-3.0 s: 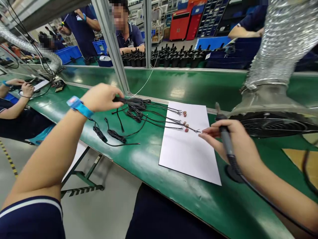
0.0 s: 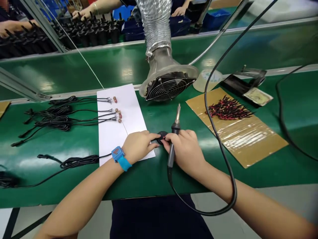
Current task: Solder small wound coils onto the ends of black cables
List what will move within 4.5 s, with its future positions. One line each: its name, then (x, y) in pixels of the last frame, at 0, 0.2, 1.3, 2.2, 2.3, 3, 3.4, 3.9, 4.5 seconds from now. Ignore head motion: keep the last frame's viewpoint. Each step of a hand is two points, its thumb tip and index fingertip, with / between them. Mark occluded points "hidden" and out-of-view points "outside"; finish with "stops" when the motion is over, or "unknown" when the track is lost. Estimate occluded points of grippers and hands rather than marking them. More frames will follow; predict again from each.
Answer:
soldering iron: (174, 138) (181, 139) (187, 137) (189, 135) (188, 135) (181, 138) (188, 139) (169, 134) (171, 139)
coiled black cable: (79, 161) (81, 160) (87, 157) (83, 159) (84, 159) (79, 161) (75, 161) (78, 152) (91, 149)
left hand: (157, 144)/(159, 136) (157, 144)/(159, 136) (159, 138)/(161, 135) (165, 135)/(160, 141) (165, 136)/(161, 141) (140, 139)/(136, 131) (142, 136)/(142, 137) (145, 143)/(145, 146) (146, 135)/(141, 135)
right hand: (164, 139)/(166, 141) (166, 142)/(172, 139) (169, 142)/(177, 139) (172, 140)/(180, 135) (171, 140)/(179, 135) (173, 142)/(168, 143) (171, 143)/(170, 142) (152, 140)/(157, 136) (153, 137)/(159, 133)

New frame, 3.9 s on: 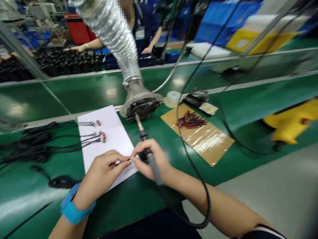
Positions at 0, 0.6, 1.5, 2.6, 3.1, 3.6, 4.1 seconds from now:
soldering iron: (148, 149) (151, 154) (157, 151) (156, 147) (185, 166) (163, 152) (164, 154)
coiled black cable: (62, 182) (75, 176) (74, 177) (78, 177) (80, 175) stops
left hand: (130, 161)/(131, 163) (130, 153)/(126, 153) (133, 153)/(137, 151) (141, 156)/(144, 153) (142, 156)/(145, 160) (144, 157)/(147, 159) (143, 155)/(147, 158)
right hand: (135, 157)/(138, 152) (136, 154)/(141, 150) (140, 154)/(147, 148) (143, 152)/(147, 148) (169, 158)/(166, 144) (154, 156)/(154, 151) (153, 156)/(152, 149)

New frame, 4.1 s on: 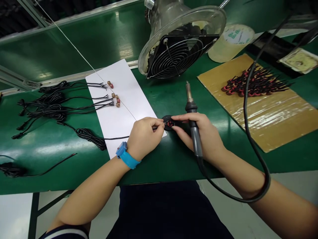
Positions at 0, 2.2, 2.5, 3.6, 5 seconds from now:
soldering iron: (194, 126) hidden hidden (192, 127) (179, 125)
thin solder wire: (95, 70) (105, 76) (105, 76) (101, 68) (98, 74)
left hand: (161, 125)/(167, 129) (163, 125)/(168, 128) (163, 124)/(168, 126) (163, 125)/(169, 124) (160, 124)/(160, 121)

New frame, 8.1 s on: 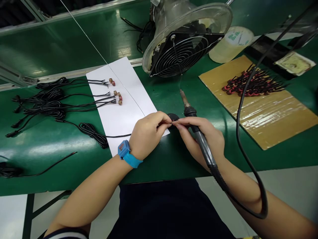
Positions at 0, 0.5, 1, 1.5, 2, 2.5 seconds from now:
soldering iron: (198, 134) (190, 129) (205, 125) (190, 123) (200, 126) (241, 161)
coiled black cable: (93, 134) (94, 134) (94, 134) (95, 135) (99, 134) (103, 133)
thin solder wire: (108, 65) (107, 64) (107, 67) (103, 69) (105, 74) (104, 78)
left hand: (168, 124)/(170, 125) (167, 124)/(170, 122) (168, 123)/(168, 130) (166, 120)/(165, 130) (170, 120)/(171, 129) (173, 125)/(173, 130)
right hand: (178, 126)/(179, 121) (176, 125)/(175, 122) (183, 124)/(185, 121) (179, 124)/(173, 124) (183, 126)/(180, 119) (211, 153)/(223, 138)

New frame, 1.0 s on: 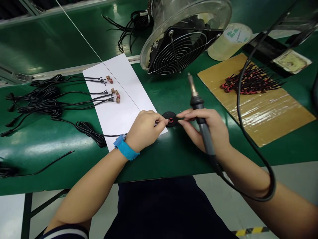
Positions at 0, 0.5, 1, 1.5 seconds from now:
soldering iron: (202, 123) (188, 121) (197, 124) (237, 158)
coiled black cable: (91, 133) (92, 133) (96, 133) (101, 132)
thin solder wire: (103, 63) (99, 66) (101, 71) (100, 75)
right hand: (181, 122)/(182, 118) (177, 122)/(171, 122) (181, 123)/(178, 117) (208, 151)/(220, 136)

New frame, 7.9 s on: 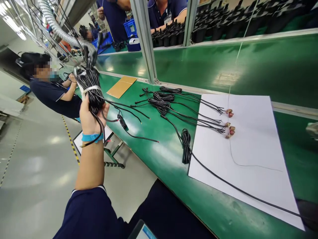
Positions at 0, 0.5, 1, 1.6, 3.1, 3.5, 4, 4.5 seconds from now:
tied bundle of black cables: (91, 90) (119, 119) (122, 116) stops
thin solder wire: (230, 90) (230, 90) (230, 90) (245, 90) (272, 98) (277, 102) (276, 105) (274, 105)
left hand: (90, 96)/(101, 96) (126, 124)/(114, 117) (285, 214)/(291, 200) (309, 191)/(316, 192) outside outside outside outside

